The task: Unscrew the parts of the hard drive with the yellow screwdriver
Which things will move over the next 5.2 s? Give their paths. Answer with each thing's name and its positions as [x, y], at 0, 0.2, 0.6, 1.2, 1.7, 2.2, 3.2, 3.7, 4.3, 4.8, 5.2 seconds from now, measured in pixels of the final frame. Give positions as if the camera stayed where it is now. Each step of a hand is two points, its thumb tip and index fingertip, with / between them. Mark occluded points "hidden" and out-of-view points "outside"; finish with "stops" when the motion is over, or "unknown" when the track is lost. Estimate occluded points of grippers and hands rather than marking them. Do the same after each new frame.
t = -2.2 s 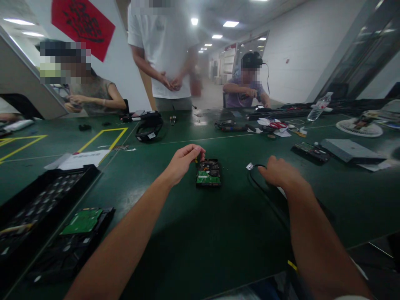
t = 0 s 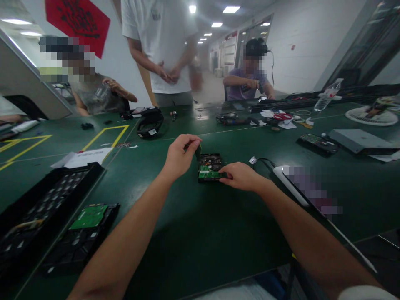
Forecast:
left hand: [199, 141]/[201, 141] [200, 142]/[203, 141] [200, 146]/[203, 138] [202, 148]/[199, 140] [201, 149]/[201, 137] [201, 150]/[200, 139] [201, 149]/[206, 140] [203, 149]/[201, 140] [196, 147]/[202, 135] [204, 150]/[197, 139] [199, 148]/[203, 137]

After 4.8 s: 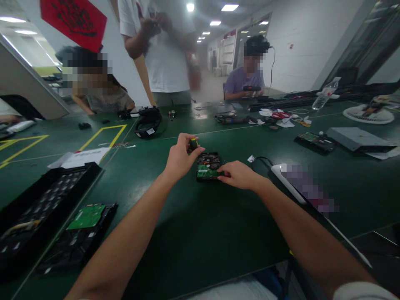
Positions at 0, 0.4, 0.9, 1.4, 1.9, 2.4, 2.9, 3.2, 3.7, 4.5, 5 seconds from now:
left hand: [202, 149]/[195, 138] [197, 147]/[200, 136] [202, 149]/[196, 139] [194, 146]/[200, 136] [200, 148]/[197, 139] stops

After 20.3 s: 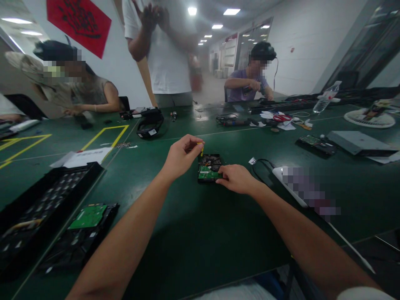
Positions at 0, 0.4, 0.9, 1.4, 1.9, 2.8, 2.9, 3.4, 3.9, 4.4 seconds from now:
right hand: [218, 180]/[220, 176] [218, 180]/[220, 175] [219, 178]/[219, 172] [219, 177]/[219, 170] [219, 178]/[218, 170] [222, 173]/[219, 170] stops

